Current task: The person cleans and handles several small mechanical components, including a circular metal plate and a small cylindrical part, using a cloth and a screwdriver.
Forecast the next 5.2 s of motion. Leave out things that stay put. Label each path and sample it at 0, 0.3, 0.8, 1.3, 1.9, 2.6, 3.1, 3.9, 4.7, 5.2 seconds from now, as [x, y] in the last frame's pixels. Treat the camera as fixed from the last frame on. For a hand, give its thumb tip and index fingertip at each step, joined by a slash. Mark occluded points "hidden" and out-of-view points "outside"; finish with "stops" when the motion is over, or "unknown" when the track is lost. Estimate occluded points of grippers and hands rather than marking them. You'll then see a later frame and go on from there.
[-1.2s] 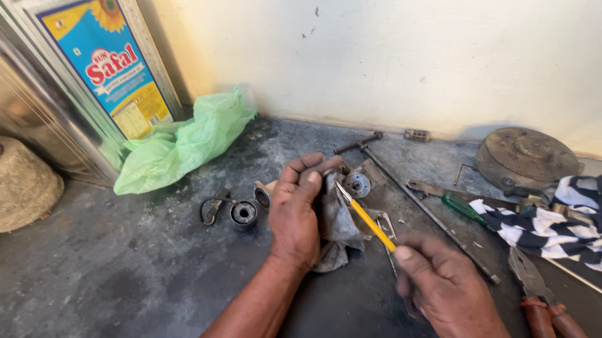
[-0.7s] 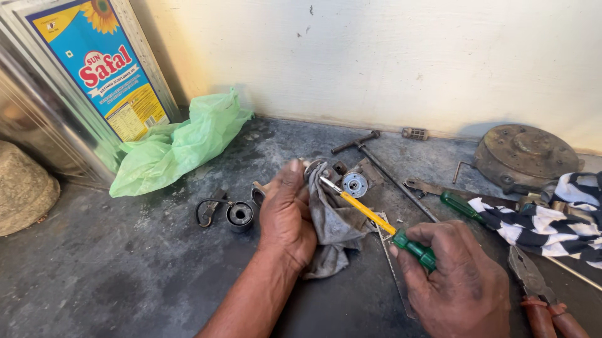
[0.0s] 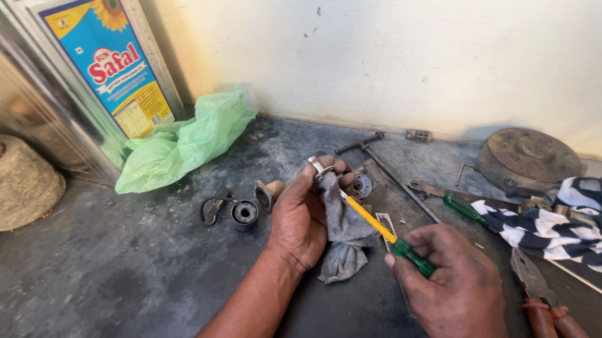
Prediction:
green and yellow screwdriver: [391, 239] [386, 252] [403, 233] [395, 244] [406, 247] [396, 251] [401, 254] [419, 258] [393, 267] [390, 270]
grey cleaning cloth: [345, 230] [348, 235] [346, 229] [345, 230] [352, 230] [356, 225] [360, 227] [363, 228] [352, 235] [359, 224]
small flanged cylindrical metal part: [322, 171] [321, 177] [324, 176] [325, 182] [329, 184] [325, 180] stops
left hand: [307, 168]/[330, 162] [308, 170]/[337, 167] [317, 173]/[332, 174] [311, 167]/[325, 175] [319, 172]/[336, 179] [310, 166]/[330, 171] [313, 168]/[335, 172] [309, 168]/[330, 172] [311, 166]/[337, 170] [312, 168]/[339, 171]
right hand: [394, 257]/[410, 242] [397, 252]/[401, 262] [408, 250]/[418, 237] [398, 260]/[413, 242] [413, 269]/[431, 253] [411, 255]/[406, 257] [406, 254]/[402, 252] [407, 262]/[407, 235] [405, 252]/[394, 248] [405, 259]/[377, 242]

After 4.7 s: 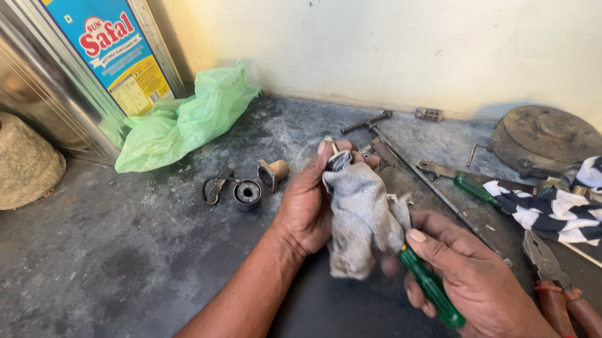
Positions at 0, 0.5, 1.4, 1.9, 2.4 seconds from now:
green and yellow screwdriver: [404, 250] [402, 253] [420, 256] [408, 275] [516, 209]
grey cleaning cloth: [362, 216] [370, 204] [367, 232] [302, 210] [335, 247]
small flanged cylindrical metal part: [339, 158] [340, 155] [317, 143] [386, 182] [335, 166]
left hand: [321, 143]/[348, 147] [322, 145]/[350, 148] [307, 126]/[322, 128] [394, 189]/[380, 183] [320, 150]/[340, 152]
right hand: [418, 235]/[405, 230] [418, 241]/[389, 224] [417, 277]/[405, 238] [425, 298]/[415, 275] [556, 230]/[526, 200]

